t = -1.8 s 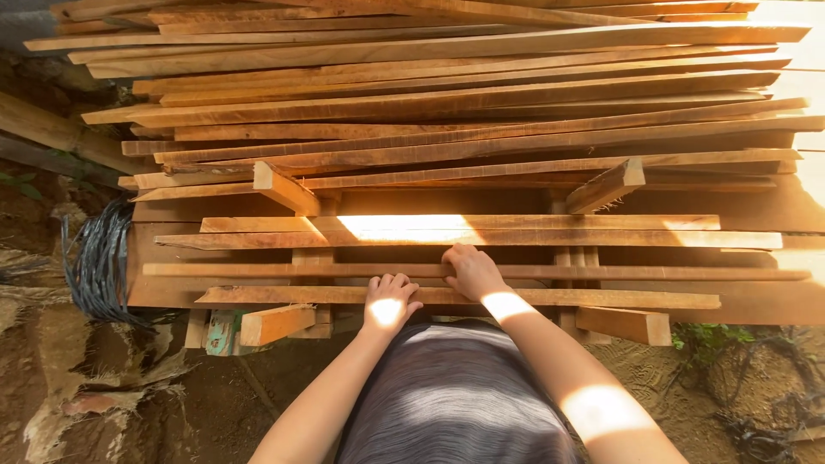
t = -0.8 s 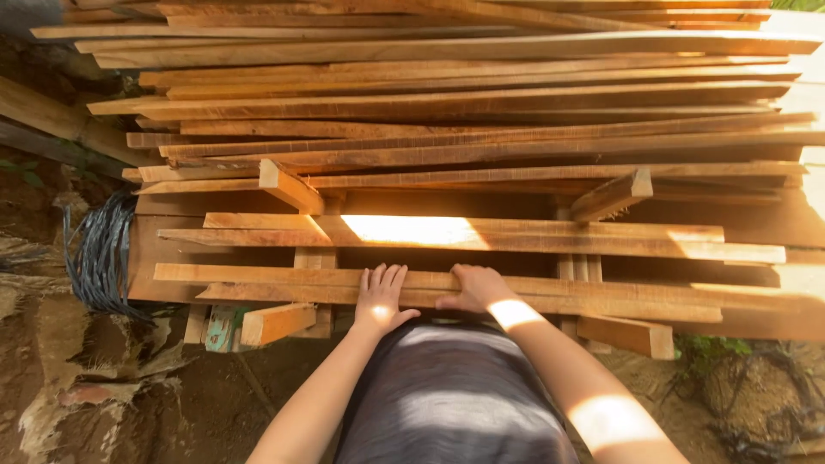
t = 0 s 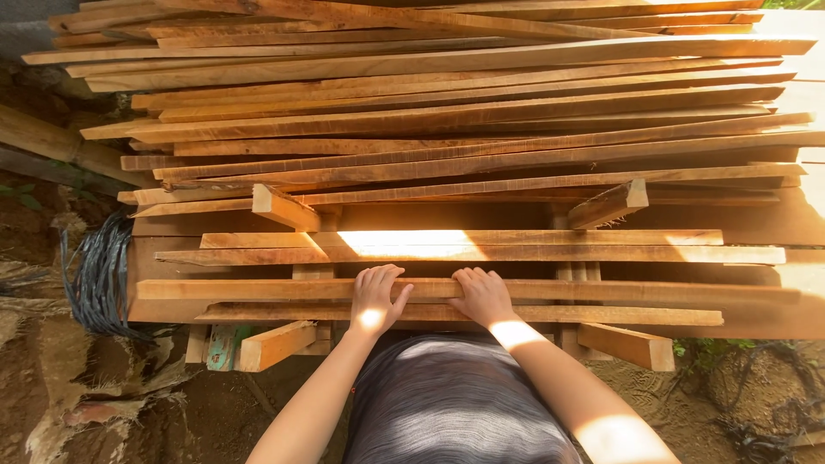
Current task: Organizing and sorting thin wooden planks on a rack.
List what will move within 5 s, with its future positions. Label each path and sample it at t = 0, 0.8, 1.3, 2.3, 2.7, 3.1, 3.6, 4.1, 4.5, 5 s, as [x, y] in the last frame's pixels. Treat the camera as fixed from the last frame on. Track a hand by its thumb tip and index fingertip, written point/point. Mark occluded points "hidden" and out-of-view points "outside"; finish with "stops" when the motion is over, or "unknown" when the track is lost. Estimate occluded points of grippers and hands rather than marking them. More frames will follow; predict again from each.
long tan wooden plank: [467, 289] [448, 251] [468, 225] [475, 242] [475, 242] [477, 227] stops
reddish plank with pointed end: [469, 254] [469, 254] [461, 245] [465, 274] [465, 281] [465, 283] [462, 284] [464, 287] [463, 285] [464, 280]
left hand: [413, 289]/[405, 272] [419, 287]/[410, 262] [421, 271]/[416, 244] [417, 285]/[408, 269] [422, 301]/[407, 271] [423, 304]/[407, 273] [426, 307]/[409, 270] [424, 308]/[409, 278] [424, 309]/[402, 274] [425, 307]/[401, 272]
right hand: [447, 301]/[456, 278] [452, 264]/[455, 245] [446, 242]/[454, 229] [477, 286]/[482, 271] [465, 285]/[478, 273] [478, 230]/[486, 226] [450, 294]/[470, 278] stops

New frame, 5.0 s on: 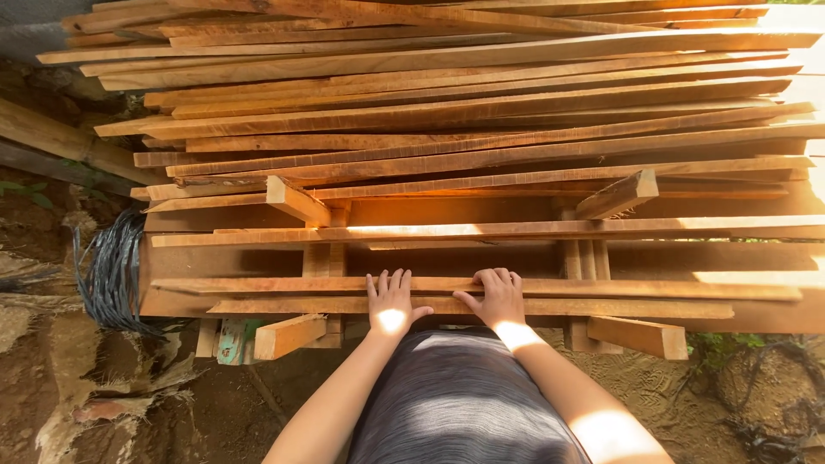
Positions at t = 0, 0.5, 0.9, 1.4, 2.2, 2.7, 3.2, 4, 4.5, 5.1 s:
long tan wooden plank: [487, 231] [487, 231] [487, 231] [485, 259] [481, 273] [483, 273] [477, 272] [479, 271] stops
left hand: [431, 312]/[408, 275] [428, 311]/[407, 281] [429, 315]/[407, 282] [431, 312]/[402, 257] [425, 288]/[400, 263] [423, 303]/[399, 257] [420, 301]/[396, 256] [411, 301]/[403, 267] [412, 294]/[408, 261] [412, 293]/[403, 256]
right hand: [456, 295]/[476, 282] [451, 295]/[471, 288] [463, 254]/[473, 221] [468, 272]/[479, 253] [464, 262]/[483, 278] [457, 276]/[482, 277] [444, 275]/[468, 274] [465, 283]/[481, 271] [461, 276]/[465, 262] [456, 271]/[465, 262]

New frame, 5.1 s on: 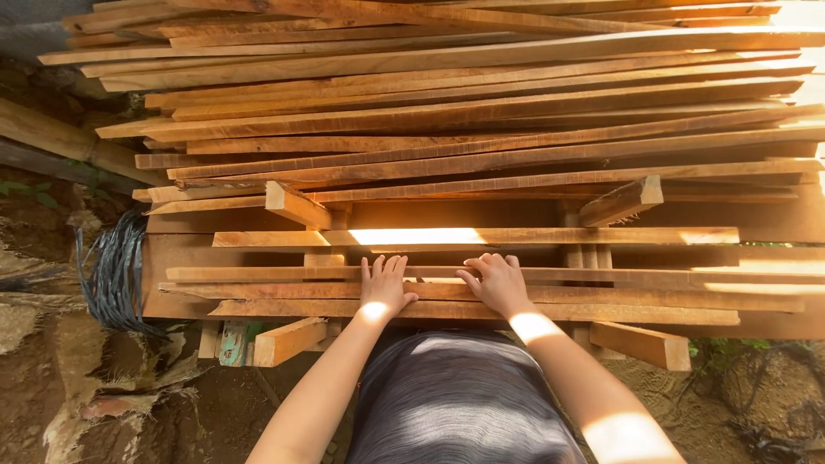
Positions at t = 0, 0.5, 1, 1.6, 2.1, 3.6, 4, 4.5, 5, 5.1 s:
short tan wooden plank: [474, 236] [474, 236] [476, 236] [475, 256] [474, 247] [478, 260] [473, 255] [480, 259] [470, 265] [470, 261]
left hand: [415, 297]/[405, 259] [417, 296]/[405, 262] [430, 321]/[411, 270] [429, 322]/[411, 270] [427, 321]/[412, 270] [424, 325]/[410, 271] [416, 327]/[410, 253] [424, 323]/[414, 253] [429, 288]/[409, 255] [430, 297]/[410, 255]
right hand: [459, 275]/[468, 265] [458, 275]/[470, 267] [449, 253]/[459, 250] [449, 260]/[463, 261] [447, 257]/[456, 250] [439, 271]/[461, 261] [430, 268]/[460, 262] [471, 262]/[489, 257] [463, 268]/[483, 262] [464, 271]/[483, 259]

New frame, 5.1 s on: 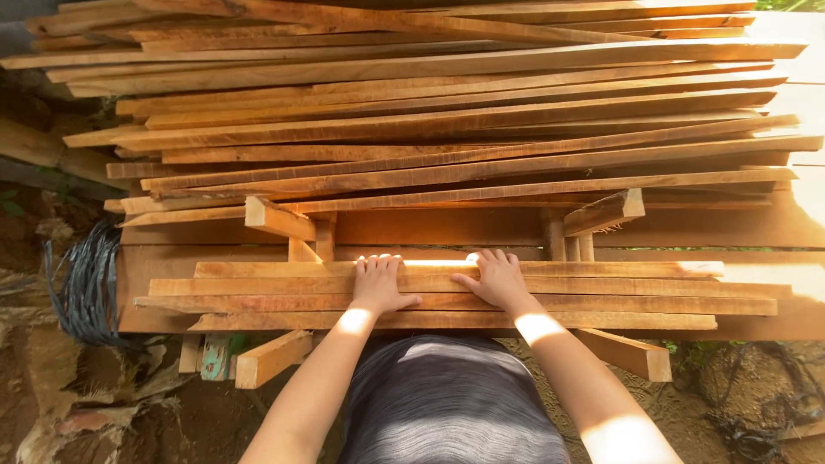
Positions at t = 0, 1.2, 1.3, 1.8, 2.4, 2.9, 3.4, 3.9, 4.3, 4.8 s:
long pale wooden plank: [433, 63] [433, 63] [433, 63] [433, 63] [438, 66] [443, 82] [422, 132] stops
orange-brown knotted plank: [393, 21] [393, 21] [393, 21] [393, 21] [393, 21] [393, 21] [431, 26] [424, 59] [433, 115] [434, 110]
left hand: [420, 304]/[399, 261] [420, 314]/[399, 254] [421, 302]/[400, 254] [420, 176]/[410, 164] [376, 82]/[357, 62] [364, 92]/[361, 85] [364, 37]/[352, 2] [348, 49]/[344, 35] [343, 58]/[337, 56] [366, 26]/[350, 2]
right hand: [453, 279]/[472, 265] [452, 304]/[465, 259] [456, 294]/[467, 259] [493, 162]/[502, 141] [501, 78]/[514, 48] [514, 93]/[521, 79] [518, 58]/[528, 22] [538, 38]/[540, 21] [527, 79]/[532, 68] [494, 30]/outside

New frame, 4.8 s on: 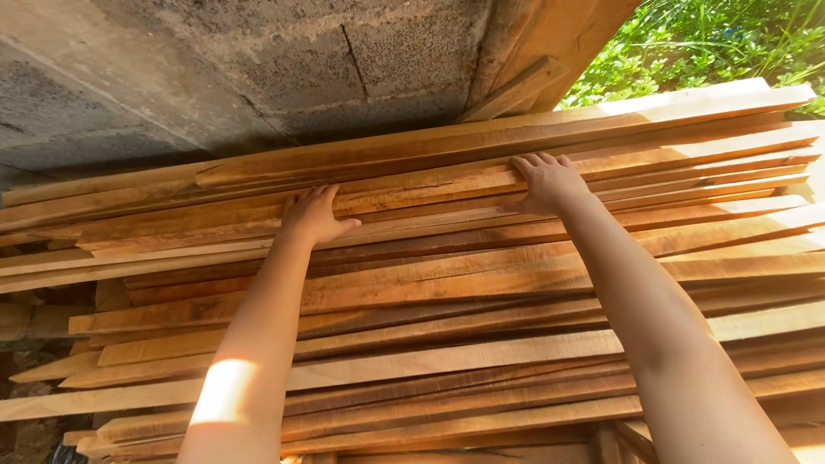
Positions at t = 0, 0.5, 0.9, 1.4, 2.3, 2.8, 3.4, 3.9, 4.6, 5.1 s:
pair of brown wooden planks: [438, 188] [431, 196] [431, 205] [426, 230] [438, 293] stops
brown plank with tapered end: [496, 137] [496, 137] [496, 137] [496, 137] [493, 141] [476, 244] [476, 244] [476, 244] hidden hidden
bunch of long pale planks: hidden hidden hidden hidden [407, 132] [407, 132] [426, 124] [437, 150] [424, 225] [424, 225]
long cream wooden plank: hidden hidden hidden hidden hidden hidden hidden [434, 127] [434, 127] [425, 152]
left hand: [355, 220]/[336, 187] [345, 225]/[334, 196] [347, 240]/[339, 203] [335, 264]/[336, 223] [333, 179]/[320, 150] [322, 203]/[302, 183] [358, 166]/[328, 132] [350, 189]/[338, 156] [351, 174]/[321, 141] [354, 187]/[330, 168]
right hand: [498, 210]/[514, 161] [512, 199]/[516, 171] [503, 214]/[506, 173] [514, 243]/[511, 206] [523, 154]/[532, 127] [544, 176]/[554, 151] [532, 149]/[547, 98] [546, 170]/[546, 133] [512, 162]/[525, 113] [502, 161]/[519, 138]

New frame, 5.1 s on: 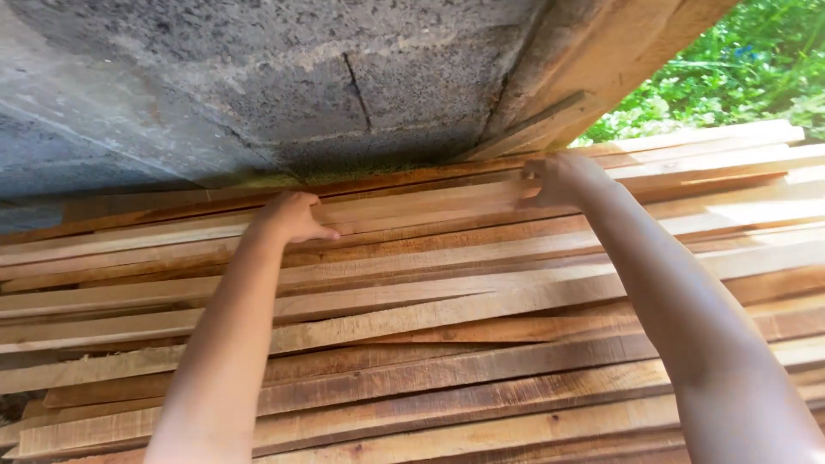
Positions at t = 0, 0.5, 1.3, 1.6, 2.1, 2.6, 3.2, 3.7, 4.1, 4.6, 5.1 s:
bunch of long pale planks: [432, 307] [432, 307] [432, 307] [432, 307] [432, 307] [421, 310] [424, 320] [443, 373] [448, 416] outside outside
long cream wooden plank: [425, 204] [417, 216] [411, 203] [414, 207] [441, 319] [437, 462] [437, 462] [437, 462] [437, 462] hidden hidden
left hand: [345, 241]/[319, 215] [333, 245]/[324, 221] [332, 227]/[320, 212] [319, 230]/[321, 211] [332, 362]/[344, 327] [358, 354]/[329, 295] [355, 358]/[325, 315] [366, 411]/[332, 352] [370, 450]/[332, 401] outside/[356, 460] outside
right hand: [510, 214]/[527, 185] [495, 226]/[501, 192] [490, 204]/[501, 179] [493, 211]/[492, 181] [582, 341]/[569, 312] [506, 325]/[515, 278] [521, 328]/[537, 282] [535, 398]/[557, 340] [545, 430]/[554, 376] outside/[549, 431] outside

